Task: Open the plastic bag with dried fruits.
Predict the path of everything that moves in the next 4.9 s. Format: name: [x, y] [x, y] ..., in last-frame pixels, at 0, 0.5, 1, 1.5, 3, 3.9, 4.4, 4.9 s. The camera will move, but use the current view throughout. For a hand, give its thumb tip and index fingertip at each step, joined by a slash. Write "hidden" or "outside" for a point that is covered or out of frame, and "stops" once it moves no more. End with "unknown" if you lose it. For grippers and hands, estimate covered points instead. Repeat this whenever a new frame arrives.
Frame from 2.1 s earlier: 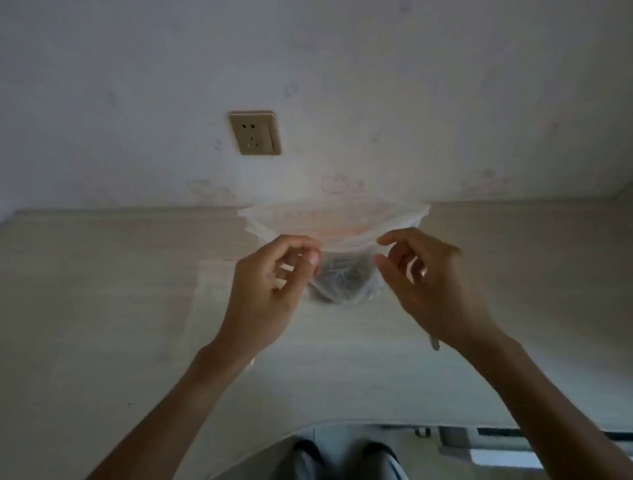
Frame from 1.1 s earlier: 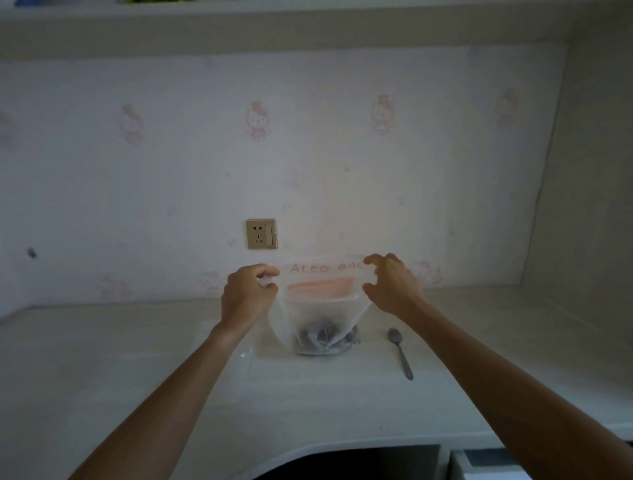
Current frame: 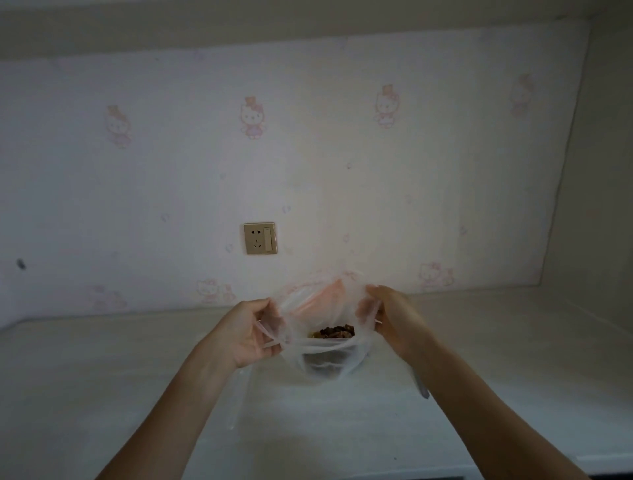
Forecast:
frosted plastic bag of dried fruits: [324, 329] [319, 327] [324, 335] [327, 339] [332, 340] [327, 343] [329, 344] [324, 348]
left hand: [279, 305]/[281, 311] [273, 286]/[281, 291] [281, 306]/[291, 308] [272, 321]/[277, 331] [280, 317]/[303, 321] [294, 327]/[289, 316] [290, 318]/[297, 323] [282, 305]/[291, 331]
right hand: [368, 290]/[359, 298] [349, 279]/[342, 279] [357, 288]/[353, 299] [374, 320]/[373, 327] [381, 312]/[368, 306] [354, 315]/[355, 312] [357, 307]/[359, 327] [363, 304]/[364, 323]

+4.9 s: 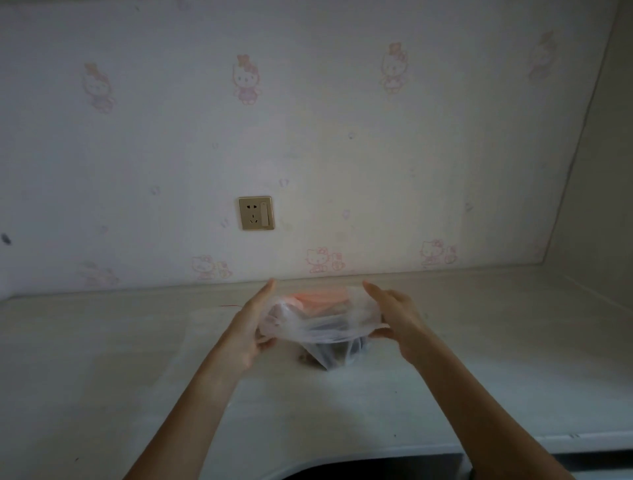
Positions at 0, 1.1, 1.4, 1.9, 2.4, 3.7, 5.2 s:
frosted plastic bag of dried fruits: [323, 326] [332, 323] [331, 329] [327, 330] [326, 336] [332, 335] [325, 343]
left hand: [279, 282]/[289, 308] [288, 324]/[294, 312] [277, 332]/[287, 328] [291, 304]/[290, 325] [296, 304]/[307, 320] [287, 327]/[300, 327] [312, 317]/[309, 303]
right hand: [364, 281]/[365, 301] [383, 316]/[370, 307] [385, 319]/[371, 311] [356, 299]/[359, 320] [364, 311]/[358, 317] [373, 342]/[378, 338] [342, 321]/[337, 295]

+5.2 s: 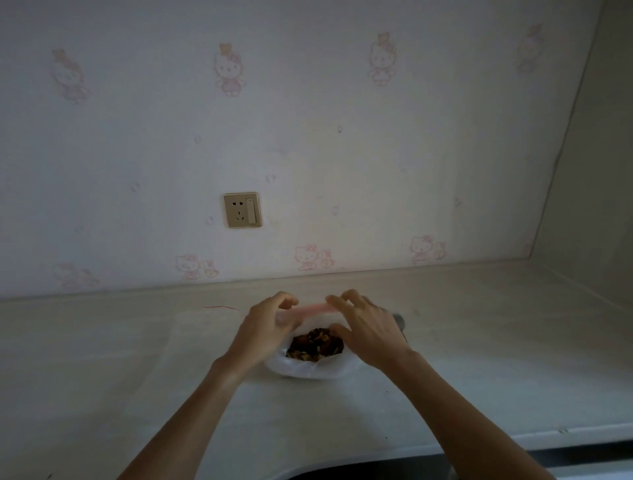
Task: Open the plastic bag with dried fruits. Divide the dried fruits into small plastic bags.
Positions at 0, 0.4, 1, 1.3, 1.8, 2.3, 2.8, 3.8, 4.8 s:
frosted plastic bag of dried fruits: [315, 344] [313, 338] [310, 341] [311, 340] [306, 350] [308, 347] [304, 305] [303, 336] [303, 336]
small clear zip bag: [194, 354] [194, 354] [194, 354] [194, 354] [194, 354] [194, 354] [194, 354] [208, 356] [280, 316]
left hand: [301, 318]/[298, 303] [279, 315]/[290, 308] [311, 328]/[296, 308] [285, 316]/[293, 315] [315, 360]/[297, 331] [309, 379]/[308, 329] [309, 344]/[302, 302] [208, 351]/[195, 349] [274, 316]/[256, 313]
right hand: [332, 321]/[327, 294] [338, 305]/[334, 305] [319, 321]/[331, 301] [340, 308]/[338, 306] [318, 356]/[324, 328] [332, 366]/[341, 327] [323, 339]/[329, 300] [301, 368]/[304, 367] [314, 301]/[299, 299]

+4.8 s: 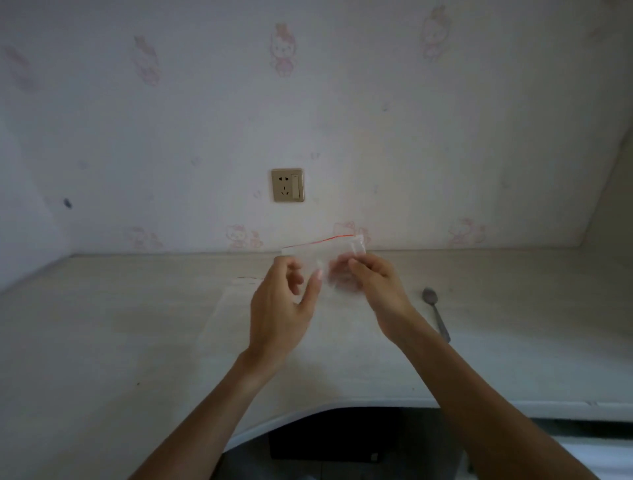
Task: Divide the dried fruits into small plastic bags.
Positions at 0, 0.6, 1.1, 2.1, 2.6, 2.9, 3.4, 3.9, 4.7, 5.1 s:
small clear zip bag: [322, 275] [346, 262] [348, 287] [355, 271] [352, 275] [356, 274] [355, 279] [357, 278] [357, 284] [350, 281]
left hand: [319, 272]/[303, 269] [328, 253]/[324, 263] [316, 256]/[313, 259] [327, 260]/[318, 273] [343, 273]/[321, 278] [320, 256]/[315, 266] [326, 273]/[327, 271] [332, 279]/[333, 280] [335, 274]/[329, 288] [319, 288]/[313, 283]
right hand: [353, 265]/[339, 263] [347, 240]/[336, 266] [371, 262]/[386, 265] [380, 260]/[368, 264] [373, 275]/[376, 276] [379, 279]/[385, 282] [382, 283]/[383, 282] [387, 277]/[388, 282] [378, 278]/[378, 284] [384, 287]/[391, 287]

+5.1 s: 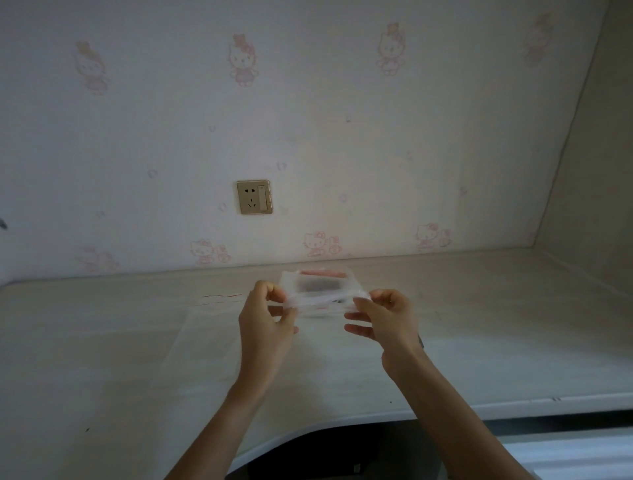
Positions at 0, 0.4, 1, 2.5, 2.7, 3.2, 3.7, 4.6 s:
small clear zip bag: [322, 296] [328, 298] [324, 315] [323, 310] [322, 308] [325, 319] [321, 323] [331, 315]
left hand: [291, 304]/[283, 300] [296, 300]/[296, 301] [300, 311]/[302, 313] [297, 310]/[301, 306] [293, 310]/[296, 302] [298, 309]/[303, 315] [316, 323]/[309, 318] [306, 315]/[322, 305]
right hand: [357, 300]/[363, 299] [355, 301]/[367, 290] [355, 306]/[361, 307] [355, 311]/[345, 309] [353, 307]/[344, 302] [360, 316]/[358, 312] [340, 318]/[348, 317] [363, 307]/[348, 305]

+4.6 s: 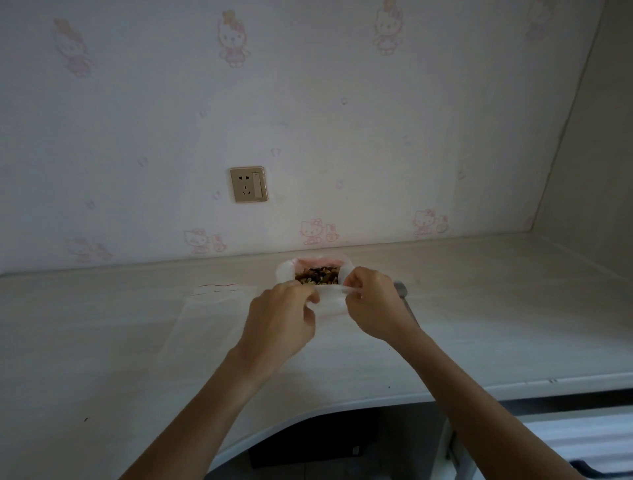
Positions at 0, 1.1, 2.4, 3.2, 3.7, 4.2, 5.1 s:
small clear zip bag: [329, 302] [325, 340] [322, 328] stops
metal spoon: [408, 307] [408, 307] [408, 306] [342, 264] [347, 254] [355, 273] [349, 276]
left hand: [303, 302]/[320, 292] [304, 339]/[315, 323] [284, 291]/[274, 287] [292, 267]/[275, 264] [279, 278]/[279, 270] [280, 279]/[282, 272] [281, 280]/[284, 272]
right hand: [361, 293]/[346, 291] [353, 337]/[354, 328] [410, 306]/[417, 309] [349, 268]/[350, 268] [363, 238]/[359, 255] [375, 246]/[370, 264] [362, 254]/[355, 269]

